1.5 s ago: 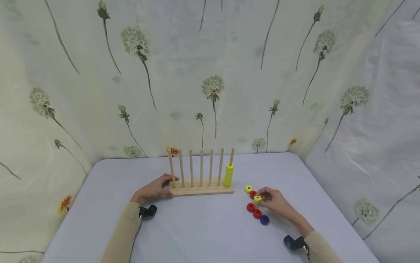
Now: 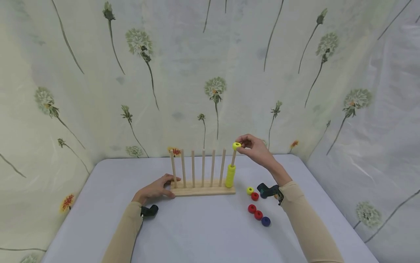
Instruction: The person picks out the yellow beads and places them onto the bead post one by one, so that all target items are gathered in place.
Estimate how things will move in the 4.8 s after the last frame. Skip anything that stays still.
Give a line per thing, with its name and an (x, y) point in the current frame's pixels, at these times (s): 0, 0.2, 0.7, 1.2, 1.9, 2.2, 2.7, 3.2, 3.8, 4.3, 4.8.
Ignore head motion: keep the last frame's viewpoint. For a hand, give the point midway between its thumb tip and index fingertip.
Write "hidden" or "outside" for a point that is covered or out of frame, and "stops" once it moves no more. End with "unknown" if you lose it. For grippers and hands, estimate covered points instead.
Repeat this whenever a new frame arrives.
yellow bead: (237, 145) (235, 148) (233, 164) stops
yellow bead: (250, 191) (250, 191) (250, 191) (250, 191) (251, 190) (249, 190) (251, 187) (256, 175) (245, 144) (234, 145) (235, 147)
right hand: (244, 145) (243, 147) (244, 147) (254, 170) (255, 187) (254, 188) (256, 184) (260, 174) (250, 145) (240, 145) (241, 146)

